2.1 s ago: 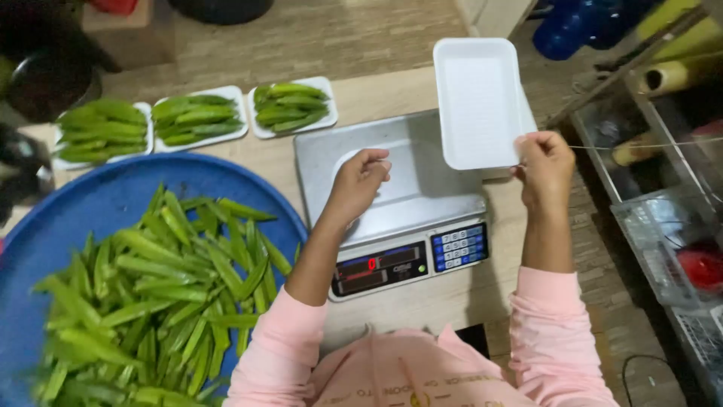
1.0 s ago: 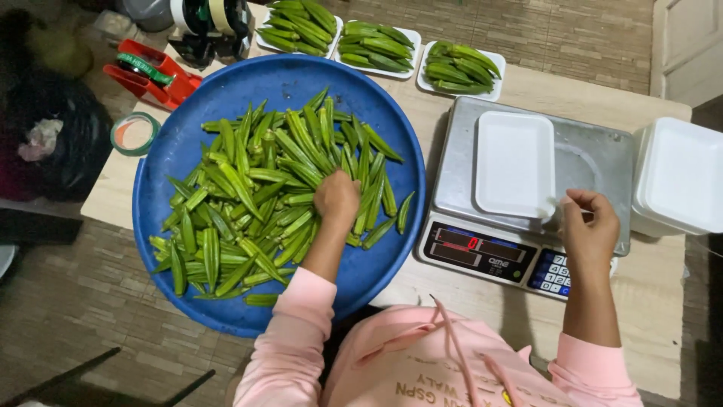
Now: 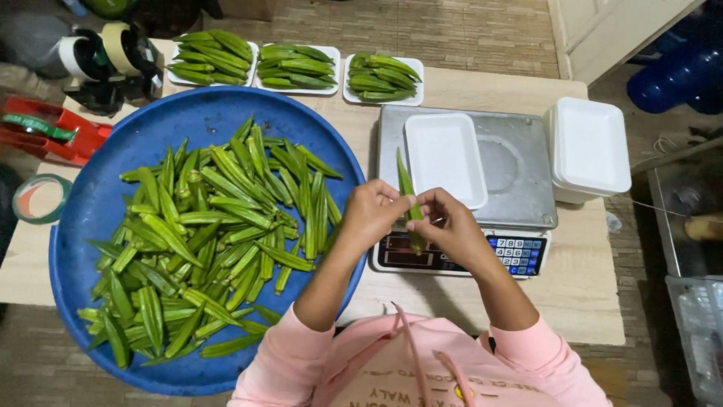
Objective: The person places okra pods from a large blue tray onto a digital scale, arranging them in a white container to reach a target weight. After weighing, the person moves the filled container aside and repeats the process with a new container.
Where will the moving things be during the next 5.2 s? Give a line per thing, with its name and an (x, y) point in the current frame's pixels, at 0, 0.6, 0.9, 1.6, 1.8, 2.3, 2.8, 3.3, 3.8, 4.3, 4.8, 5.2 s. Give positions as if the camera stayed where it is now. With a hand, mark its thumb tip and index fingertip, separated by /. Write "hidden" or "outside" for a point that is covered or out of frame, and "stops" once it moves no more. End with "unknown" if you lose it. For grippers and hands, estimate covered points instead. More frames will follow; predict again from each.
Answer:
long okra pod: (408, 198) (378, 211) (387, 201) (329, 228) hidden hidden hidden hidden hidden hidden (318, 230) (318, 230)
short okra pod: hidden hidden hidden (280, 214) (309, 211) (398, 179) (447, 118) (447, 119) (442, 123) (433, 137) stops
short okra pod: hidden hidden hidden (297, 239) (318, 242) (410, 195) (451, 148) (452, 146) (451, 138) stops
small okra pod: hidden hidden hidden hidden (338, 213) (469, 149) (470, 137) (461, 140) stops
left hand: (409, 199)/(398, 199) (343, 243)/(334, 235) (345, 224)/(330, 215) (306, 214)/(302, 213) (337, 216)/(332, 210) (413, 195)/(415, 164) (457, 126)/(444, 125) (455, 123)/(442, 125) (442, 124)/(434, 125) (399, 136)/(390, 133) (281, 190)/(272, 193) (284, 190)/(269, 179)
right hand: (408, 228)/(414, 206) (390, 228)/(396, 214) (400, 220)/(404, 206) (333, 242)/(338, 226) (362, 203)/(348, 209) (466, 169)/(474, 160) (462, 153)/(477, 145) (464, 154)/(465, 144) (465, 155)/(465, 142) (477, 154)/(487, 139) (454, 165)/(457, 153) (463, 169)/(461, 159)

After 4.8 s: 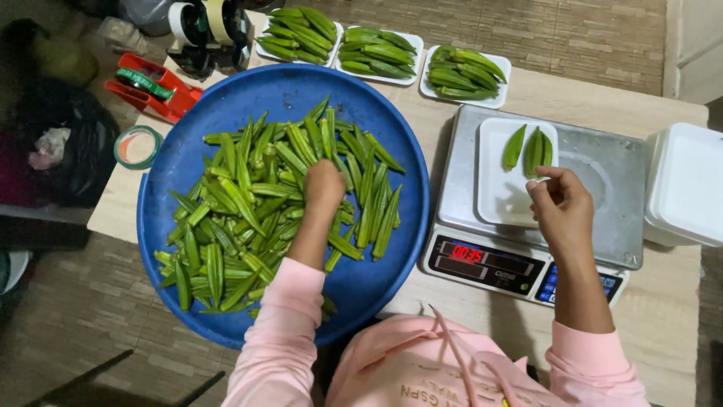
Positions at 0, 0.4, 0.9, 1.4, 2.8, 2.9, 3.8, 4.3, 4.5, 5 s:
dark green okra pod: hidden hidden (362, 169) (419, 191) (539, 158) (537, 157) (522, 147) (519, 151) stops
left hand: (344, 177)/(334, 177) (347, 177)/(334, 163) (355, 145)/(365, 145) (419, 188)/(428, 169) (517, 141)/(507, 130) (516, 140)/(504, 129) (512, 140)/(503, 137) (512, 140)/(502, 133) (501, 140)/(495, 134) (376, 170)/(368, 156)
right hand: (534, 183)/(540, 171) (547, 191)/(545, 180) (519, 191)/(517, 179) (468, 212)/(465, 199) (531, 182)/(548, 180) (528, 179)/(545, 176) (516, 173)/(526, 148) (523, 174)/(541, 151) (540, 180)/(548, 162) (543, 196)/(550, 175)

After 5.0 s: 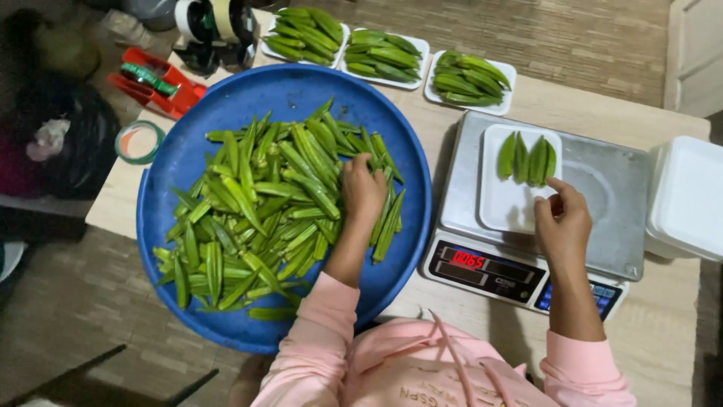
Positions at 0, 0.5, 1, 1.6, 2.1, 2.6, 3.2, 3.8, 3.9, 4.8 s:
green okra pod: hidden hidden hidden hidden (419, 222) (428, 222) (513, 200) (518, 201) (519, 199) (518, 209)
green okra pod: hidden hidden hidden hidden hidden hidden hidden (492, 170) (501, 168) (529, 173)
pointed okra pod: hidden hidden hidden hidden hidden hidden (335, 167) (494, 120) (510, 119) (527, 122)
left hand: (377, 171)/(370, 157) (396, 211)/(379, 191) (343, 238)/(337, 240) (373, 216)/(366, 220) (327, 223)/(317, 210) (332, 218)/(321, 196) (331, 182)/(330, 164) (506, 143)/(490, 149) (517, 140)/(502, 143) (541, 147)/(525, 150)
right hand: (543, 202)/(550, 181) (526, 208)/(523, 193) (465, 219)/(457, 207) (431, 241)/(423, 234) (414, 240)/(413, 233) (421, 243)/(420, 238) (505, 216)/(518, 202) (515, 218)/(526, 205) (517, 213)/(527, 200) (529, 196)/(531, 188)

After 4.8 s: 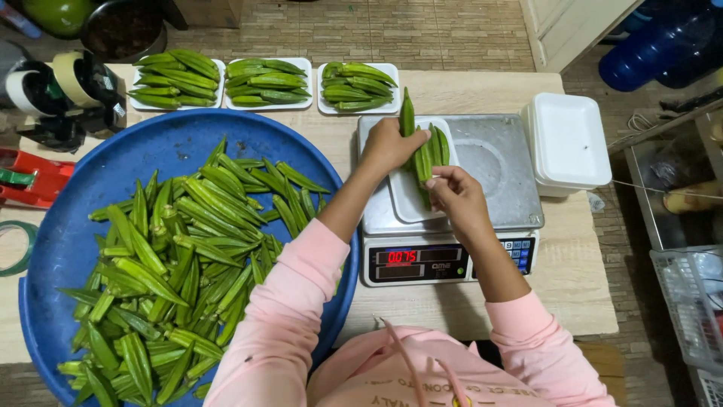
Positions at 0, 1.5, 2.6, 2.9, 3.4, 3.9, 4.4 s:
green okra pod: (426, 196) (407, 183) (407, 192) stops
green okra pod: (423, 162) (419, 171) (421, 190) stops
pointed okra pod: (407, 115) (405, 111) (486, 149) (468, 164) (451, 188) (460, 186) (436, 180)
left hand: (425, 135)/(415, 140) (411, 135)/(394, 130) (468, 174)/(472, 148) (444, 165)/(446, 143) (427, 167)/(427, 130) (423, 165)/(420, 142) (421, 151)/(417, 136)
right hand: (431, 181)/(431, 172) (409, 205)/(414, 194) (479, 160)/(479, 164) (477, 176)/(474, 175) (471, 187)/(461, 169) (470, 205)/(476, 198) (437, 198)/(447, 193)

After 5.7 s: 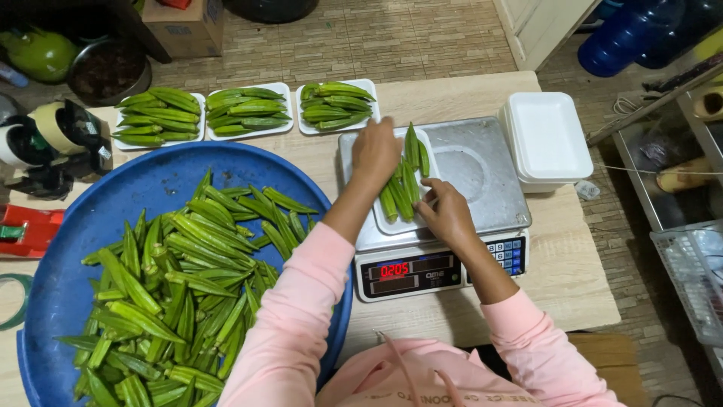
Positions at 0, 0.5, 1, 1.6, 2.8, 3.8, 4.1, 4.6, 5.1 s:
slender okra pod: hidden hidden hidden hidden hidden hidden (292, 278) (362, 237) (427, 170)
thick okra pod: hidden hidden hidden hidden hidden hidden (279, 287) (351, 261) (372, 231)
left hand: (397, 140)/(388, 129) (410, 136)/(410, 137) (411, 143)/(409, 133) (226, 345)/(221, 362) (297, 314)/(264, 306) (314, 289)/(284, 296) (305, 297)/(290, 299) (375, 280)/(353, 269) (402, 254)/(388, 233)
right hand: (420, 203)/(422, 183) (428, 179)/(432, 168) (428, 173)/(434, 158) (380, 252)/(374, 245) (351, 314)/(342, 309) (352, 310)/(346, 308) (354, 306)/(349, 304) (369, 269)/(376, 257) (436, 196)/(436, 196)

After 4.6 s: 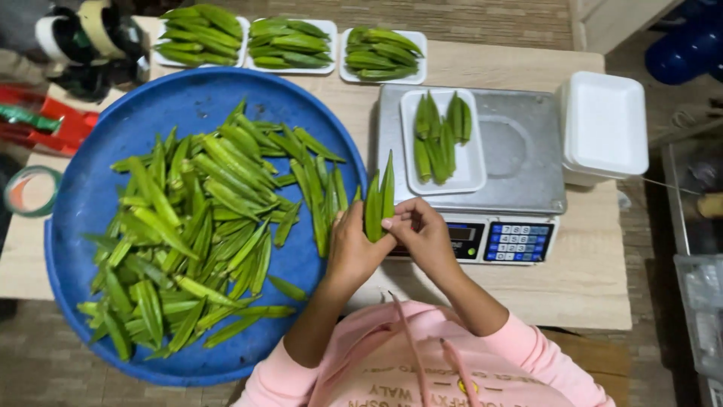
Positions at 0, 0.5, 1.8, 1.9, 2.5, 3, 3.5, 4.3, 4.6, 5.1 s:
slender okra pod: (387, 188) (467, 133) (449, 121) (448, 120) (447, 117) (446, 116) (454, 111) (454, 112) (455, 113) (464, 143)
thick okra pod: (373, 208) (401, 181) (402, 124) (401, 125) (407, 123) stops
left hand: (394, 231)/(373, 217) (427, 209)/(417, 186) (410, 116)/(406, 124) (403, 121)/(399, 124) (413, 120)/(400, 109) (410, 119)/(401, 119) (409, 118)/(399, 114) (409, 121)/(402, 111) (412, 119)/(403, 113) (388, 124)/(383, 117)
right hand: (388, 222)/(396, 211) (470, 161)/(469, 162) (446, 126)/(452, 124) (447, 124)/(453, 123) (453, 125)/(455, 118) (443, 127)/(453, 118) (446, 125)/(452, 118) (449, 131)/(450, 121) (451, 128)/(457, 119) (477, 155)/(478, 144)

